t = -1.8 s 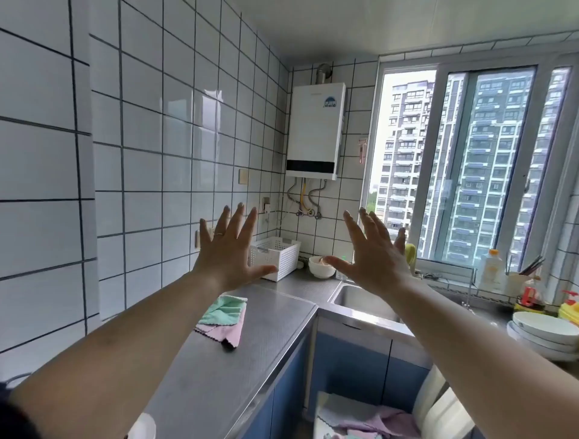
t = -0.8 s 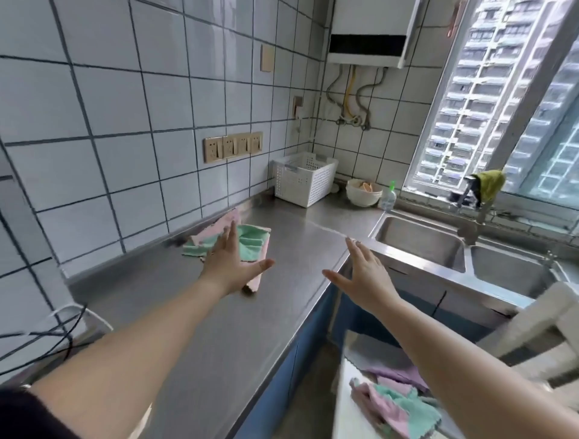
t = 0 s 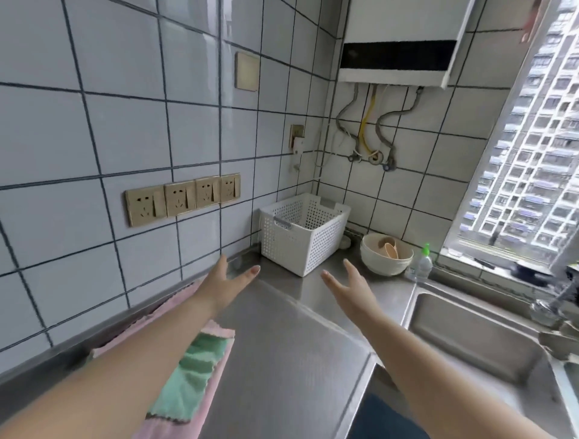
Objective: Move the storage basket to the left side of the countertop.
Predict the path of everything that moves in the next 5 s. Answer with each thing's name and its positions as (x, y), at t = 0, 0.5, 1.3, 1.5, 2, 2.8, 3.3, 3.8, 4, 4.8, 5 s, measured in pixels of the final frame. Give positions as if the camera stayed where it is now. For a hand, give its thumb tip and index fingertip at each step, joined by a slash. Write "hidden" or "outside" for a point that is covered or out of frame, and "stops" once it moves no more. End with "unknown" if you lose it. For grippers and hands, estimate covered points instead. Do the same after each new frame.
white perforated storage basket: (303, 234) (303, 234) (302, 234) (300, 245) (264, 288) outside outside outside outside outside outside
left hand: (261, 265)/(227, 249) (280, 219)/(259, 218) (276, 217)/(253, 220) (268, 221)/(255, 226) (212, 302)/(216, 286) unknown
right hand: (321, 269)/(343, 254) (313, 220)/(329, 223) (323, 236)/(325, 233) (330, 248)/(328, 244) (320, 298)/(313, 288) outside outside outside/(22, 434) outside/(18, 435) outside outside

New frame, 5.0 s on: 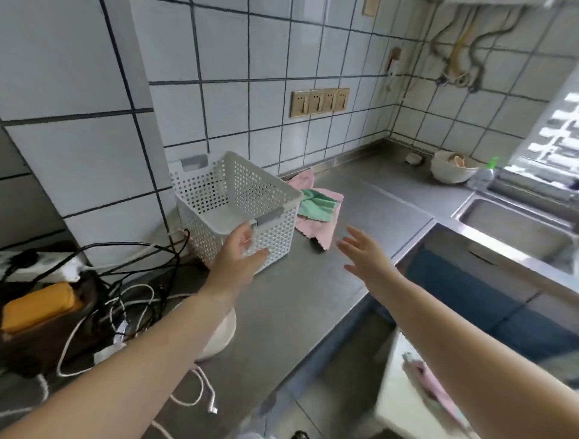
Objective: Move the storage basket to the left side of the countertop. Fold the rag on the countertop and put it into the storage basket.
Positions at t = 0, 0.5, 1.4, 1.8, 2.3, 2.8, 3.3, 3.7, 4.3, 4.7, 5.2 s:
left hand: (270, 247)/(256, 221) (429, 396)/(412, 349) unknown
right hand: (336, 240)/(345, 226) (512, 432)/(527, 406) unknown

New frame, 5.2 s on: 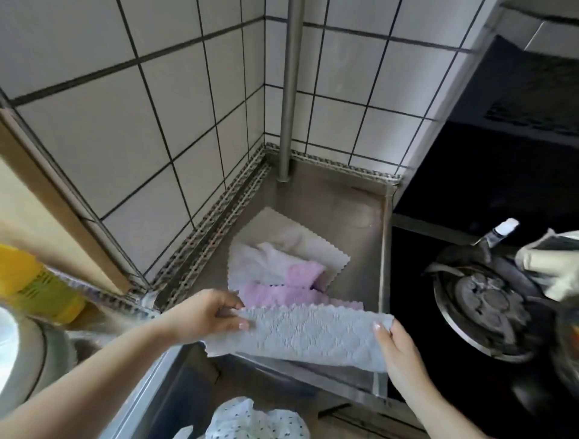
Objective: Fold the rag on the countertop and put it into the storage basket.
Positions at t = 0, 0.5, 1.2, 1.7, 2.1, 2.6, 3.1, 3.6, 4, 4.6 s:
pink and grey rag: (301, 330) (297, 343) (300, 339) (301, 338) (292, 336) (273, 333) (274, 331) (258, 306) (249, 297) (246, 294)
left hand: (255, 324)/(239, 324) (242, 316)/(234, 307) (248, 298)/(238, 282) (290, 345)/(286, 322) (299, 392)/(300, 382) (234, 345)/(235, 350) (254, 382)/(273, 347) (238, 345)/(241, 340) (229, 303)/(218, 325) (241, 307)/(238, 286)
right hand: (372, 328)/(364, 329) (362, 332)/(374, 347) (372, 325)/(374, 321) (317, 354)/(319, 327) (312, 333)/(307, 327) (297, 330)/(296, 325) (321, 384)/(291, 346) (296, 344)/(287, 329) (276, 286)/(276, 293) (261, 302)/(256, 283)

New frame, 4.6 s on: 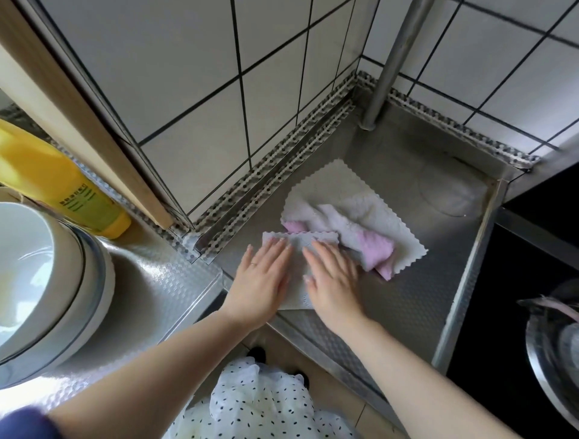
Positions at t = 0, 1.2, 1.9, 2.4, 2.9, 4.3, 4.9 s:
pink and grey rag: (298, 270) (269, 269) (260, 280) (243, 259) stops
pink and grey rag: (351, 215) (351, 215) (351, 215) (344, 219) (349, 217) (381, 258) (379, 255)
left hand: (286, 274)/(287, 248) (237, 247)/(248, 231) (246, 261)/(260, 239) (294, 241)/(300, 240) (302, 190)/(307, 188) (310, 244)/(310, 244) (334, 202)/(333, 183)
right hand: (309, 274)/(308, 249) (297, 285)/(295, 280) (307, 271)/(306, 261) (366, 269)/(373, 255) (404, 250)/(401, 250) (444, 315)/(444, 319) (455, 267)/(459, 282)

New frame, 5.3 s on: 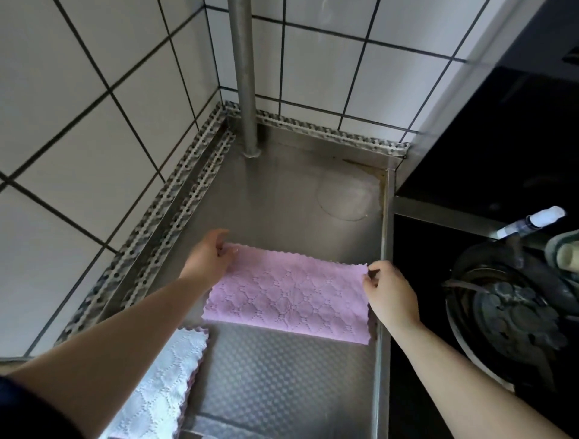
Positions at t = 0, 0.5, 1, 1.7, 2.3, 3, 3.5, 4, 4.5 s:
pink and grey rag: (291, 292) (289, 291) (284, 292) (287, 329) (282, 347) (287, 291) stops
left hand: (234, 248)/(227, 231) (279, 294)/(275, 272) (290, 332)/(290, 329) (240, 331)/(244, 330) (240, 370)/(247, 365) (247, 293)/(243, 303) (246, 283)/(245, 290) (281, 281)/(285, 258) (270, 284)/(262, 249)
right hand: (366, 278)/(370, 275) (299, 308)/(305, 280) (307, 276)/(300, 276) (316, 335)/(323, 330) (326, 397)/(311, 381) (324, 291)/(327, 302) (322, 282)/(323, 276) (290, 283)/(290, 264) (301, 288)/(310, 258)

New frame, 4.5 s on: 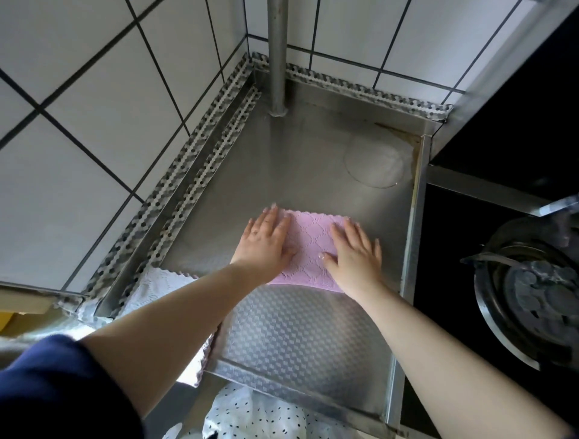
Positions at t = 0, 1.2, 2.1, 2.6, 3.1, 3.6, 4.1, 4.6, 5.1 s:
pink and grey rag: (308, 250) (175, 309) (169, 326) (200, 326) outside outside outside hidden hidden
left hand: (292, 245)/(286, 210) (119, 306)/(139, 291) (122, 322)/(128, 304) (165, 330)/(168, 311) outside/(373, 430) outside outside unknown
right hand: (324, 252)/(334, 223) (206, 316)/(205, 312) (200, 336)/(217, 324) (227, 328)/(233, 322) outside outside unknown

